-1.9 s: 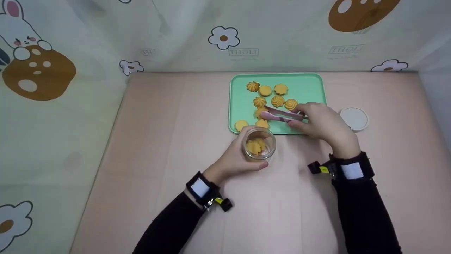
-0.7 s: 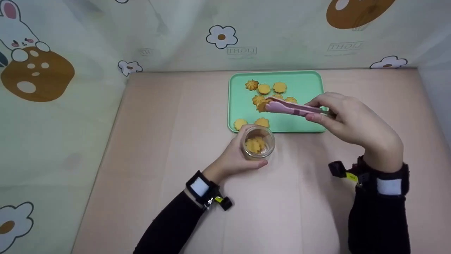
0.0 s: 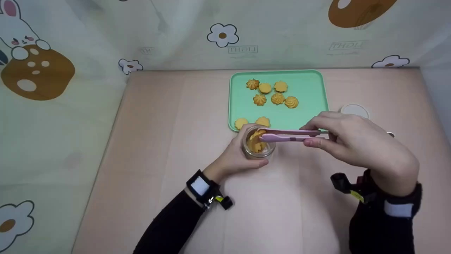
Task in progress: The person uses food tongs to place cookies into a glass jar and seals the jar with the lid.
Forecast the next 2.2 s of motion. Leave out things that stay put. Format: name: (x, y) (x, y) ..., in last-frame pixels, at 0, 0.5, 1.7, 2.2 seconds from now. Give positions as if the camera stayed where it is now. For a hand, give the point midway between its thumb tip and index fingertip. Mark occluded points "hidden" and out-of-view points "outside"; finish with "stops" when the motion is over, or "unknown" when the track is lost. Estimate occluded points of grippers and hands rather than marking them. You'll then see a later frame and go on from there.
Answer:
pink food tongs: (289, 135) (286, 140) (287, 138) (285, 108)
golden butter cookie: (258, 136) (256, 141) (254, 145) hidden
right hand: (301, 143) (298, 148) (296, 145) (293, 115)

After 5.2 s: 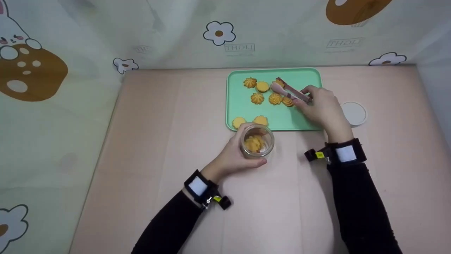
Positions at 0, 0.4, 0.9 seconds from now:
pink food tongs: (291, 92) (291, 92) (298, 79)
flat scalloped cookie: (279, 84) (276, 85) (275, 66)
right hand: (295, 100) (295, 100) (304, 91)

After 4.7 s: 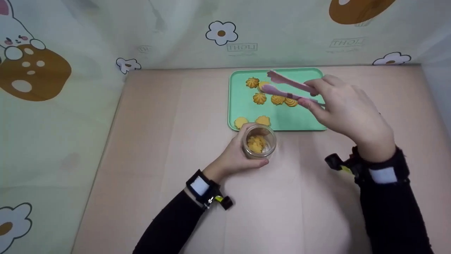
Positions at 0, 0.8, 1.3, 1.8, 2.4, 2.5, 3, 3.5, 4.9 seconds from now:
pink food tongs: (291, 89) (279, 83) (279, 85) (280, 88) (279, 91) (279, 91) (290, 96) (298, 122) (283, 143)
flat round cookie: (264, 85) (264, 85) (264, 85) (264, 85) (263, 87) (264, 87) (264, 91) (270, 118) (256, 142)
right hand: (300, 99) (283, 88) (284, 91) (285, 95) (284, 98) (284, 99) (297, 103) (310, 132) (293, 149)

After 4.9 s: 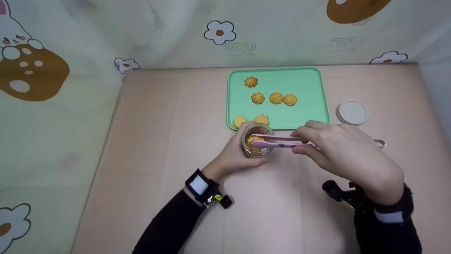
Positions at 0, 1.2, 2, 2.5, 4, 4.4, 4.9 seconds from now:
pink food tongs: (281, 142) (290, 124) (305, 93) (307, 99) (305, 103) stops
right hand: (291, 148) (299, 131) (312, 103) (314, 106) stops

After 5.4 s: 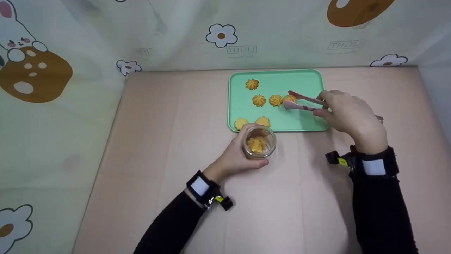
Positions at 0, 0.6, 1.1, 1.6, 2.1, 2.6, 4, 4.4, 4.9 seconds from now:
pink food tongs: (306, 104) (303, 103) (298, 117) (289, 135) (284, 138) (283, 138) (289, 135) (296, 119) (300, 97)
swirled butter cookie: (290, 100) (280, 98) (270, 113) (260, 133) (258, 136) (256, 137) (257, 145) hidden hidden
right hand: (313, 111) (312, 111) (311, 125) (299, 142) (293, 145) (290, 144) (298, 141) (306, 127) (308, 105)

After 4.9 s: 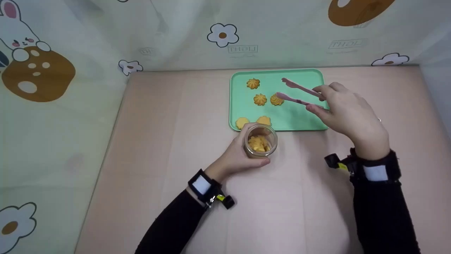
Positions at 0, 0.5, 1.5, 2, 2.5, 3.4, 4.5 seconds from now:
pink food tongs: (302, 96) (294, 99) (290, 101) (290, 102) (290, 101) (301, 98) (287, 135)
swirled butter cookie: (277, 99) (277, 99) (277, 99) (277, 98) (276, 98) (280, 92) (261, 135)
right hand: (309, 104) (301, 106) (296, 107) (295, 109) (297, 109) (310, 108) (297, 142)

